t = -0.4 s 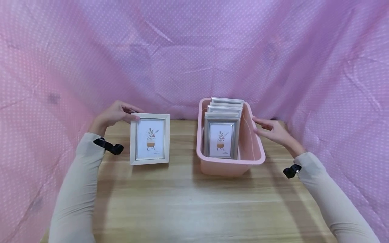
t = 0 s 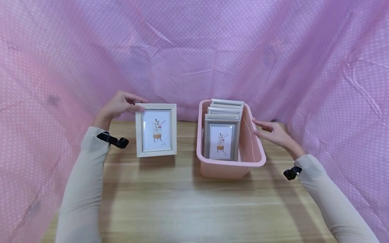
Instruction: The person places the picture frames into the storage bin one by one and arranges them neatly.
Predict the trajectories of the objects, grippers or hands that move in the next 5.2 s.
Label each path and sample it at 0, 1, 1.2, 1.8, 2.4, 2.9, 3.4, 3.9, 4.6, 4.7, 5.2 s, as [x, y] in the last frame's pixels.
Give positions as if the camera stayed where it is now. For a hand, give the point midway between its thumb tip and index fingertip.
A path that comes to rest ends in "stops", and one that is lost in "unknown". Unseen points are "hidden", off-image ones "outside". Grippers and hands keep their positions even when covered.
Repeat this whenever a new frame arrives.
cream picture frame with plant print: [156, 130] [174, 110] [179, 108] [194, 103] [210, 104] [214, 107] [220, 109] [225, 112] [225, 123] [225, 125] [224, 131]
left hand: [143, 107] [157, 83] [162, 81] [177, 75] [195, 76] [200, 79] [206, 82] [213, 85] [217, 99] [217, 100] [216, 109]

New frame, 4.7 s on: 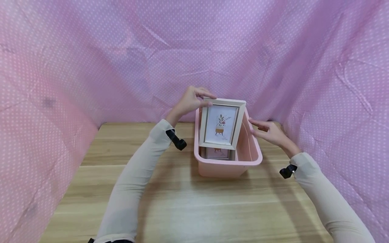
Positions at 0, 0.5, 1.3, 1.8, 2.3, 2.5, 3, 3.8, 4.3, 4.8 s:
cream picture frame with plant print: [221, 124] [221, 130] [219, 138] [220, 140] [219, 143] [219, 143] [219, 144] [219, 146] stops
left hand: [213, 100] [213, 108] [212, 118] [213, 120] [212, 124] [212, 124] [211, 125] [211, 129] stops

